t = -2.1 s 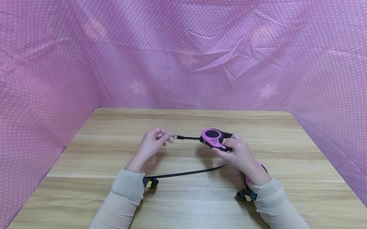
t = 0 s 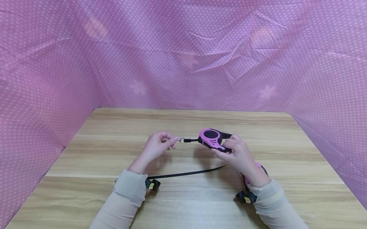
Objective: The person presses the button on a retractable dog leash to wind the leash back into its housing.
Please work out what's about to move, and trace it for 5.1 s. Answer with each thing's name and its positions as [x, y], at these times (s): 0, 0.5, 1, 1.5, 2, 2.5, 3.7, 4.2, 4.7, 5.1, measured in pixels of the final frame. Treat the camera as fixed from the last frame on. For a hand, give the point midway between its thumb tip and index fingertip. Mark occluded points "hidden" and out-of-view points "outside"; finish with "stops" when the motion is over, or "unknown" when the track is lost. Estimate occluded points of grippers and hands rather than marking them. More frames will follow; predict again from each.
pink and black retractable dog leash: [213, 139] [212, 138] [211, 139] [211, 140] [212, 140] [211, 140] [205, 145] stops
left hand: [174, 140] [176, 141] [176, 142] [177, 142] [177, 142] [177, 144] [174, 151] [175, 153] [174, 152] [172, 147]
right hand: [216, 152] [215, 152] [213, 153] [213, 153] [213, 153] [212, 153] [207, 152] stops

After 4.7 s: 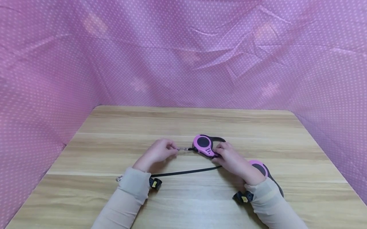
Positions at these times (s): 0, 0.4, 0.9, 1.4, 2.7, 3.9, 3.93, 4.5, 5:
pink and black retractable dog leash: [261, 173] [261, 173] [261, 173] [261, 173] [262, 179] stops
left hand: [175, 151] [173, 146] [170, 139] [162, 148] [144, 177] [135, 181] [135, 181] [132, 177] [132, 178]
right hand: [210, 155] [210, 153] [221, 138] [234, 142] [255, 184] [257, 198] [258, 198] [254, 199] [254, 197]

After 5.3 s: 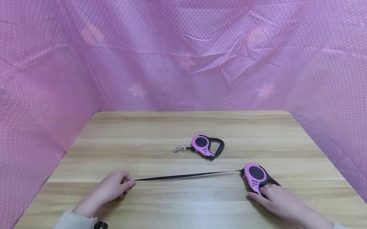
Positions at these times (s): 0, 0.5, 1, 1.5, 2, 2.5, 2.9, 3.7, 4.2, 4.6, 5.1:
pink and black retractable dog leash: [257, 179] [260, 174] [264, 166] [265, 165] [263, 164] [261, 164] [260, 164] [260, 161] [260, 160] [258, 159] [257, 160]
left hand: [132, 183] [133, 178] [133, 166] [134, 165] [136, 166] [136, 166] [137, 164] [138, 160] [139, 157] stops
right hand: [253, 197] [257, 190] [261, 184] [262, 183] [261, 182] [261, 182] [261, 183] [261, 180] stops

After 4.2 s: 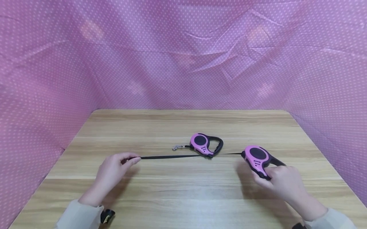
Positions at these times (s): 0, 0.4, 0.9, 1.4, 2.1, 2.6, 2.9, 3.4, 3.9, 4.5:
pink and black retractable dog leash: [259, 160] [257, 159] [255, 160] [254, 162] [254, 161] [255, 162] [253, 163] [253, 161] [252, 157] [249, 153]
left hand: [138, 156] [139, 156] [141, 156] [141, 157] [143, 156] [144, 156] [145, 157] [147, 156] [149, 154] [150, 149]
right hand: [261, 178] [259, 178] [258, 179] [257, 180] [257, 179] [257, 180] [256, 181] [255, 179] [254, 175] [252, 170]

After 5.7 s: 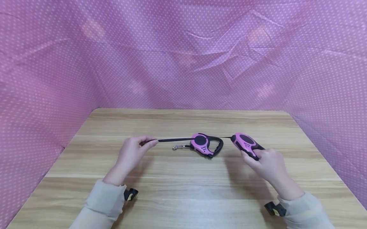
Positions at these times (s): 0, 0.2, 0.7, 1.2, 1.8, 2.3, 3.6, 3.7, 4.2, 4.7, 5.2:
pink and black retractable dog leash: [247, 144] [246, 144] [243, 144] [240, 144] [238, 143] [237, 143] [232, 143] [232, 143] [230, 144] [228, 144] [225, 144]
left hand: [155, 140] [156, 140] [159, 138] [161, 138] [163, 138] [164, 138] [165, 138] stops
right hand: [247, 159] [245, 159] [242, 159] [240, 158] [238, 158] [237, 159] [232, 157] [231, 157] [229, 157] [227, 157] [225, 157]

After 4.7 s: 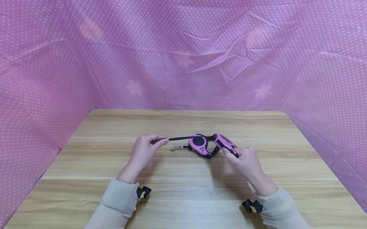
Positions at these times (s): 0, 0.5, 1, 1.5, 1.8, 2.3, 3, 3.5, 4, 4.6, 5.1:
pink and black retractable dog leash: [226, 144] [223, 144] [221, 143] [218, 142] [216, 141] [214, 142] [211, 143] [209, 142] [209, 142] [206, 144] [203, 145]
left hand: [166, 139] [166, 138] [167, 138] [168, 139] [169, 139] [170, 139] [172, 138] [173, 138] [174, 139] [175, 141] [177, 141]
right hand: [224, 157] [223, 157] [221, 156] [220, 155] [217, 155] [216, 156] [213, 156] [212, 156] [212, 156] [211, 158] [208, 160]

